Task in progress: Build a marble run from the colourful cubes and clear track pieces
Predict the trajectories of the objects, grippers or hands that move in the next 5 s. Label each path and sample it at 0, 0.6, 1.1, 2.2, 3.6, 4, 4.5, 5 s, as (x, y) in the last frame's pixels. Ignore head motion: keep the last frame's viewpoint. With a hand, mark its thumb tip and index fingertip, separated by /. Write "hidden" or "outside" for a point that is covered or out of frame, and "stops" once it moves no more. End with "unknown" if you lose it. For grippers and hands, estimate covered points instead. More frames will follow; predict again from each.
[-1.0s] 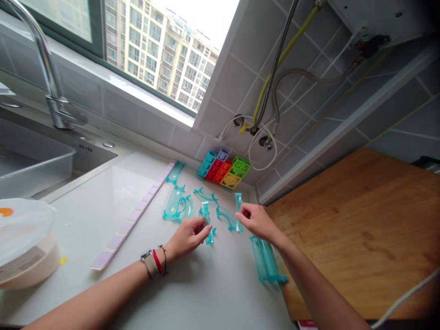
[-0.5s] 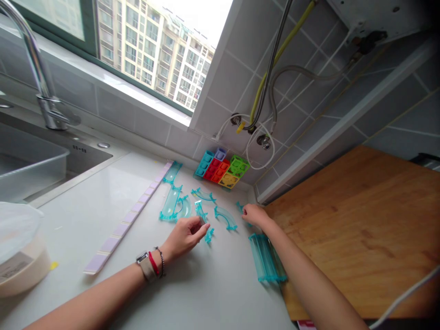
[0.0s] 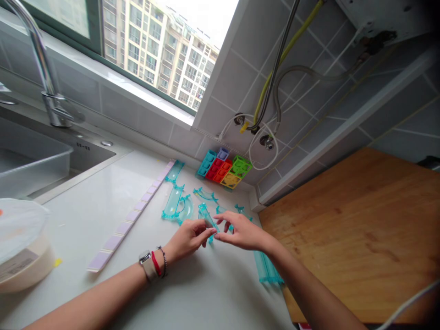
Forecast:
curved clear teal track piece: (210, 219) (224, 221) (227, 219) (224, 234) (218, 233) stops
straight clear teal track piece: (261, 267) (261, 267) (261, 267) (261, 267) (261, 267) (266, 253) (275, 254) (232, 307)
straight clear teal track piece: (267, 269) (267, 269) (267, 269) (267, 269) (267, 269) (272, 254) (279, 254) (237, 305)
left hand: (216, 230)/(210, 240) (218, 234)/(219, 232) (217, 239)/(205, 249) (213, 243)/(215, 237) (214, 237)/(206, 236) (209, 228)/(194, 234) (211, 235)/(197, 243) (227, 309)/(220, 268)
right hand: (217, 234)/(214, 222) (221, 236)/(226, 229) (234, 227)/(238, 228) (227, 243)/(228, 240) (234, 266)/(230, 250) (267, 263)/(266, 257) (275, 265)/(272, 269) (239, 320)/(230, 320)

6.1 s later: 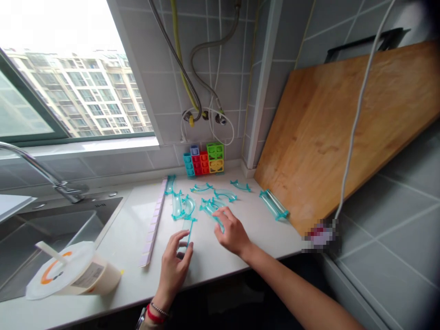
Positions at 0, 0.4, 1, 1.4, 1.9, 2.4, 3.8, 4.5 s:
straight clear teal track piece: (186, 237) (175, 232) (171, 234) (167, 240) stops
straight clear teal track piece: (219, 221) (206, 227) (200, 229) stops
straight clear teal track piece: (272, 205) (272, 205) (272, 205) (272, 205) (268, 201) (256, 207) (259, 208) (244, 221)
left hand: (192, 244)/(188, 234) (181, 241)/(179, 230) (177, 237)/(177, 226) (191, 239)/(195, 228) (200, 248)/(205, 244) (199, 248)/(203, 245) (197, 248)/(201, 244) (211, 245)/(216, 239)
right hand: (220, 225)/(212, 216) (204, 246)/(199, 231) (200, 248)/(198, 236) (204, 245)/(200, 236) (269, 217)/(268, 208) (264, 225)/(259, 217) (251, 202)/(253, 197) (240, 214)/(247, 221)

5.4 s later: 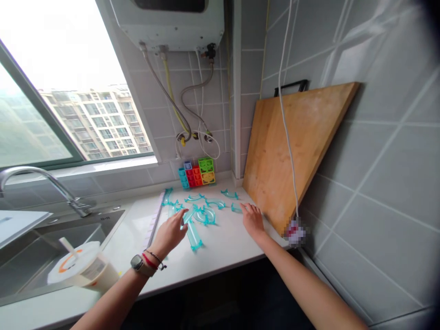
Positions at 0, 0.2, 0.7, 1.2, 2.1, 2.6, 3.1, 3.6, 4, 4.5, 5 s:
straight clear teal track piece: (177, 210) (167, 208) (167, 209) (168, 209) (171, 210) (178, 209) (173, 211) (171, 218) stops
straight clear teal track piece: (238, 209) (240, 209) (242, 209) (242, 208) (241, 208) (235, 208) (210, 206) stops
left hand: (185, 224)/(188, 211) (163, 216)/(166, 204) (169, 211)/(165, 207) unknown
right hand: (247, 211)/(240, 205) (247, 212)/(241, 205) (248, 211)/(243, 206) (249, 213)/(244, 205) (249, 213)/(245, 204) (234, 213)/(235, 203) (210, 213)/(209, 206) (216, 197)/(215, 195) (214, 176)/(214, 172) (203, 169)/(198, 160) (206, 172)/(203, 166)

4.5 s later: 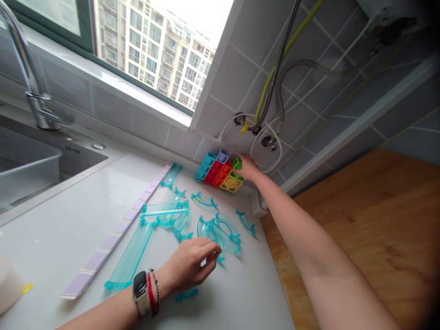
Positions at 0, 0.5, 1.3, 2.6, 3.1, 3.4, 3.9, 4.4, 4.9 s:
green cube: (238, 164) (240, 170) (234, 176) (263, 249) stops
green cube: hidden hidden hidden (221, 251) (225, 253) (231, 271) (251, 235) (249, 201) (248, 200)
block of green cubes: (236, 174) (240, 180) (235, 212) stops
column of orange cubes: (221, 176) (222, 179) (221, 199) stops
column of red cubes: (214, 172) (214, 177) (211, 196) stops
column of blue cubes: (205, 167) (205, 169) (199, 193) stops
purple cube: (223, 157) (222, 164) (208, 219) stops
yellow cube: (233, 188) (234, 188) (235, 200) (235, 200) (235, 200) (235, 200) (235, 200) (235, 200) hidden
yellow cube: (236, 182) (231, 184) (230, 199) (230, 199) (230, 199) (230, 199) (230, 199) (230, 199) hidden
pair of yellow cubes: (228, 182) (226, 186) (230, 193) stops
left hand: (214, 256)/(219, 258) (213, 254)/(219, 256) (211, 244)/(216, 243) (223, 261)/(226, 241) (224, 266)/(228, 241) (226, 284)/(234, 244) (227, 284)/(234, 248) (218, 269)/(224, 270) (217, 269)/(223, 272)
right hand: (235, 171)/(236, 156) (238, 178)/(238, 168) (229, 182)/(235, 176) (264, 251)/(268, 241) (261, 268)/(265, 247) (240, 288)/(235, 253) (253, 241)/(251, 223) (250, 204)/(249, 199) (229, 201)/(231, 196)

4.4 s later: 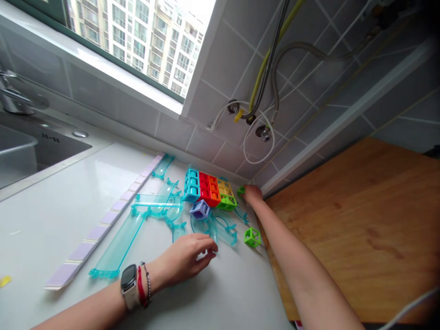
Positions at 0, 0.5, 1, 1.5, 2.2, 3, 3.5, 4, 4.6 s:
block of green cubes: (228, 203) (228, 203) (226, 204) (221, 201) (223, 196) (229, 189) (249, 196) (227, 240) (228, 241)
column of orange cubes: (214, 191) (214, 191) (214, 191) (213, 190) (213, 189) (215, 185) (233, 174) (213, 207) (222, 207)
purple cube: (200, 210) (200, 210) (200, 210) (199, 209) (197, 204) (191, 193) stops
yellow cube: (228, 192) hidden hidden hidden hidden (224, 199) (234, 202) (208, 249) (208, 250)
yellow cube: (223, 191) hidden hidden hidden hidden (223, 192) (233, 189) (209, 227) (212, 230)
pair of yellow cubes: (224, 185) (224, 185) (224, 185) (220, 186) (220, 185) (217, 197) (222, 196) (191, 236) (192, 232)
left hand: (210, 256)/(216, 257) (209, 257)/(215, 259) (209, 255)/(214, 257) (210, 257)/(213, 259) (210, 255)/(213, 257) (210, 254)/(213, 255) (211, 231)/(210, 216) (207, 215)/(206, 207) (210, 223)/(203, 212)
right hand: (242, 195)/(242, 190) (221, 192)/(224, 187) (216, 195)/(220, 186) (221, 210)/(220, 193) (220, 204)/(221, 189) (225, 193)/(227, 186) (251, 188)/(247, 188) (234, 221)/(228, 213) (245, 218)/(227, 226)

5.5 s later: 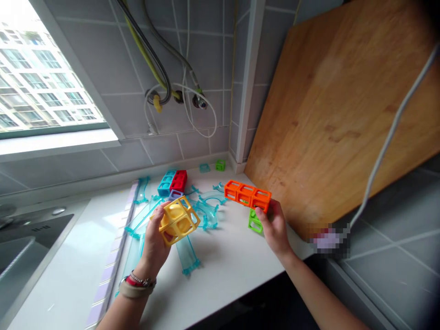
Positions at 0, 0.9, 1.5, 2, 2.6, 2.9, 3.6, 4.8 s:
column of orange cubes: (247, 195) (237, 210) stops
yellow cube: (186, 226) (191, 233) (183, 254) (165, 248) (232, 182) (223, 185) stops
yellow cube: (181, 209) (189, 211) (195, 221) (185, 215) (186, 213) (185, 215) (191, 193) (184, 226)
pair of yellow cubes: (170, 225) (173, 228) (178, 235) (173, 233) (173, 233) (174, 234) (178, 235) (161, 233)
left hand: (165, 208)/(172, 205) (178, 215)/(177, 204) (187, 224)/(185, 209) (177, 217)/(177, 209) (176, 216)/(178, 208) (175, 216)/(178, 209) (163, 214)/(183, 216) (136, 212)/(158, 209)
right hand: (259, 208)/(262, 203) (236, 237)/(238, 214) (202, 234)/(197, 223) (201, 217)/(203, 201) (237, 175)/(243, 174) (229, 167)/(232, 168) (179, 196)/(188, 196) (188, 232)/(186, 224)

